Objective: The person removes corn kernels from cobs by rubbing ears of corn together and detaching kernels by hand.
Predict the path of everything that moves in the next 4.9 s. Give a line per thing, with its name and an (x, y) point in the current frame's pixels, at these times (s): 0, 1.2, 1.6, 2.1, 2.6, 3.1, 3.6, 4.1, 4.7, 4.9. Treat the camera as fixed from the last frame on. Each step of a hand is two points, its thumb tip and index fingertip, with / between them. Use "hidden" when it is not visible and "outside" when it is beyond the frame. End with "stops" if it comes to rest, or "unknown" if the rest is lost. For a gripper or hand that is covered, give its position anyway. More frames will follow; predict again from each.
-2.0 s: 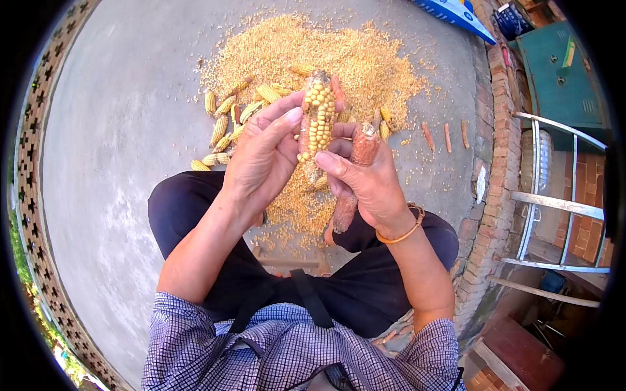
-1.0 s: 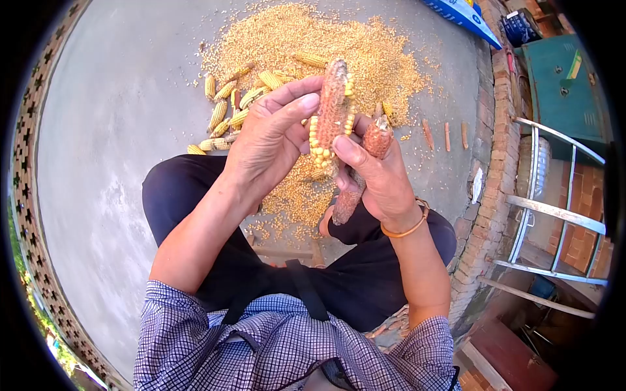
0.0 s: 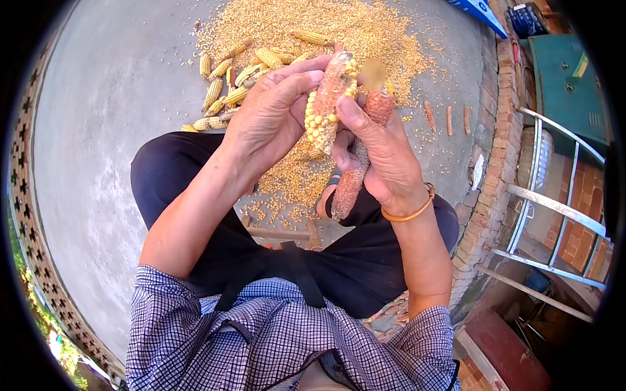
partly shelled ear of corn: (331, 102) (372, 82) (359, 83) (357, 89) (361, 94) (353, 97) (361, 93) (403, 85) (372, 92) (376, 89)
bare reddish corn cob: (361, 154) (380, 137) (376, 128) (376, 128) (378, 131) (371, 130) (372, 136) (406, 130) (401, 118) (400, 119)
left hand: (319, 72)/(336, 62) (335, 88)/(348, 73) (336, 87)/(348, 71) (332, 85)/(352, 77) (338, 93)/(355, 82) (333, 86)/(354, 85) (307, 79)/(337, 80) (306, 78)/(350, 67) (335, 91)/(354, 75) (343, 94)/(361, 77)
right hand: (344, 96)/(332, 99) (369, 87)/(396, 57) (350, 103)/(390, 52) (354, 89)/(385, 56) (368, 83)/(387, 65) (358, 88)/(385, 64) (376, 79)/(380, 62) (432, 74)/(421, 51) (369, 83)/(402, 54) (361, 85)/(395, 57)

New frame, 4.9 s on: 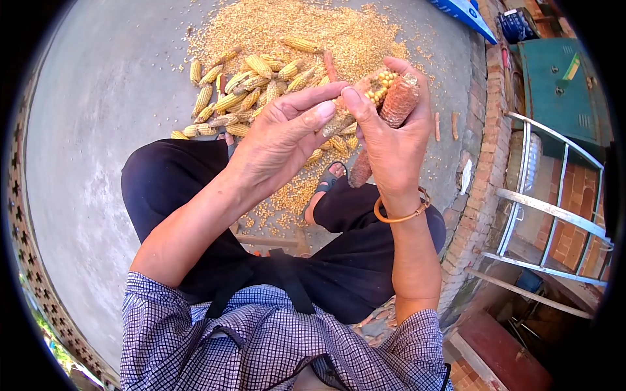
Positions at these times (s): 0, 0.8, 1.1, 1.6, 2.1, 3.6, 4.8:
partly shelled ear of corn: (362, 98) (351, 96) (355, 97) (362, 88) (367, 88) (359, 85) (379, 75)
bare reddish corn cob: (385, 127) (376, 127) (376, 128) (385, 127) (392, 132) (399, 130) (382, 145)
handful of corn kernels: hidden (313, 109) (313, 114) (312, 123) hidden (297, 111) (258, 89)
left hand: (329, 104)/(348, 86) (314, 86)/(343, 82) (325, 101)/(346, 85) (319, 94)/(338, 94) (317, 95)/(336, 85) (298, 76)/(327, 76) (256, 74)/(268, 73)
right hand: (348, 94)/(381, 66) (343, 96)/(377, 60) (343, 97)/(378, 60) (367, 92)/(391, 50) (410, 80)/(390, 63) (402, 83)/(396, 76) (386, 90)/(372, 88)

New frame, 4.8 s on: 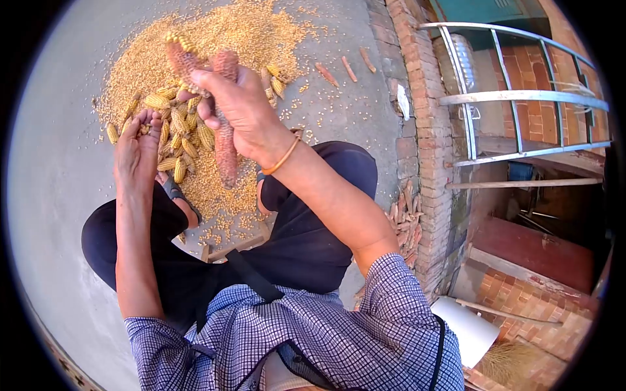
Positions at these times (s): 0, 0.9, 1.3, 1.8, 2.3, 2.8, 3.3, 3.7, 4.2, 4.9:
partly shelled ear of corn: (188, 66) (218, 128) (201, 100) (131, 94) (127, 107) (131, 119) (131, 122) (134, 121) (134, 125) (137, 116)
bare reddish corn cob: (225, 117) (237, 133) (231, 163) (180, 139) (166, 143) (165, 154) (163, 155) (165, 156) (166, 161) (173, 160)
left hand: (136, 117)/(146, 110) (435, 124)/(431, 138) (125, 43)/(144, 24) (88, 95)/(121, 59) (93, 93)/(122, 65) (97, 95)/(129, 74) (100, 93)/(133, 74) (106, 94)/(135, 75) (109, 96)/(131, 82) (111, 111)/(132, 68)
right hand: (198, 73)/(192, 79) (219, 125)/(218, 135) (208, 128)/(207, 114) (143, 136)/(151, 114) (140, 153)/(143, 118) (141, 165)/(139, 123) (136, 166)/(136, 119) (139, 166)/(139, 127) (141, 168)/(141, 132) (144, 166)/(143, 140)

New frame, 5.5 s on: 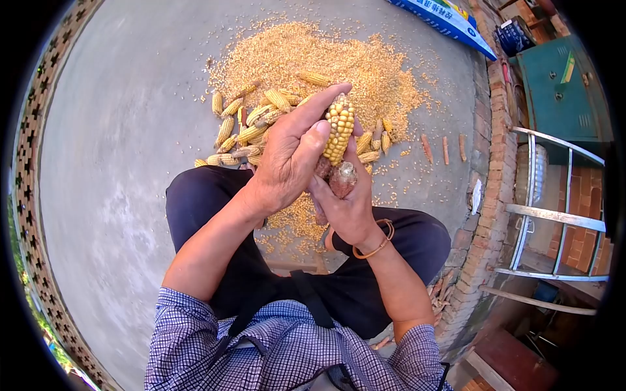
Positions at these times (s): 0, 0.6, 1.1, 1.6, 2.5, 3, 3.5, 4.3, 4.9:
partly shelled ear of corn: (335, 134) (332, 133) (332, 133) (336, 137) (325, 140) (318, 141) (317, 143) (321, 141) (325, 144)
left hand: (323, 121)/(347, 86) (324, 113)/(348, 90) (314, 125)/(344, 90) (334, 127)/(343, 84) (315, 116)/(334, 101) (301, 119)/(328, 106) (303, 121)/(331, 109) (302, 120)/(330, 104) (312, 116)/(334, 92)
right hand: (306, 174)/(320, 133) (308, 175)/(315, 148) (310, 176)/(315, 151) (316, 187)/(313, 156) (311, 180)/(321, 139) (307, 181)/(316, 148) (306, 182)/(314, 154) (310, 182)/(317, 162) (317, 185)/(310, 172)

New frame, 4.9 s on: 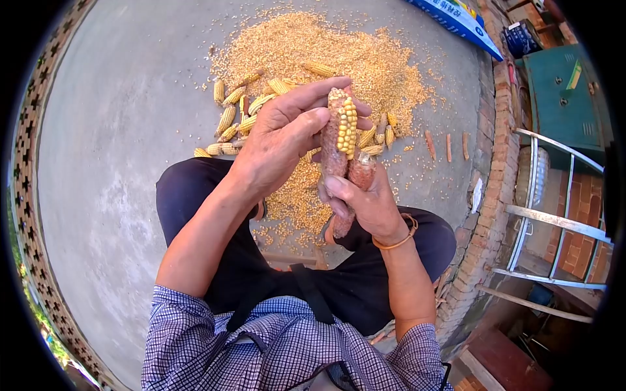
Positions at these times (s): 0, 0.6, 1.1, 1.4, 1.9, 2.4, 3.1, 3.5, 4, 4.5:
partly shelled ear of corn: (338, 137) (335, 133) (333, 132) (333, 131) (337, 133) (340, 132) (326, 140) (328, 138) (326, 139) (330, 137)
bare reddish corn cob: (355, 189) (348, 178) (350, 186) (351, 186) (354, 186) (354, 186) (359, 181) stops
left hand: (327, 106)/(349, 83) (326, 101)/(347, 81) (313, 96)/(347, 89) (319, 101)/(349, 83) (316, 98)/(349, 86) (323, 103)/(345, 83) (313, 93)/(343, 86) (310, 88)/(343, 88) (314, 87)/(345, 84) (313, 84)/(347, 82)
right hand: (328, 179)/(320, 166) (314, 174)/(321, 145) (314, 177)/(318, 155) (316, 173)/(321, 156) (320, 175)/(321, 159) (328, 172)/(324, 162) (318, 179)/(328, 151) (319, 174)/(337, 149) (312, 180)/(330, 158) (317, 178)/(327, 160)

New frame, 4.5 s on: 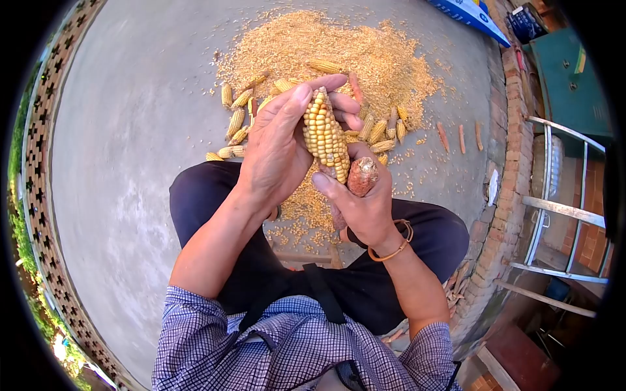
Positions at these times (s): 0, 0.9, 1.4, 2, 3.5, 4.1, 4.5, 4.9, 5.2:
partly shelled ear of corn: (326, 137) (345, 133) (338, 127) (337, 129) (407, 125) (356, 121) (355, 122) (353, 124) (348, 125)
bare reddish corn cob: (360, 182) (363, 189) (365, 184) (370, 186) (415, 207) (369, 184) (366, 187) (363, 185) (360, 187)
left hand: (301, 84)/(340, 79) (316, 101)/(342, 86) (319, 97)/(341, 87) (321, 98)/(342, 87) (326, 18)/(357, 25) (345, 83)/(379, 99) (337, 79)/(376, 94) (341, 88)/(372, 103) (341, 89)/(367, 91)
right hand: (316, 179)/(326, 160) (347, 163)/(327, 151) (333, 166)/(333, 146) (334, 172)/(334, 147) (409, 177)/(390, 146) (347, 164)/(341, 130) (340, 161)/(339, 161) (336, 161)/(335, 144) (331, 165)/(334, 140)

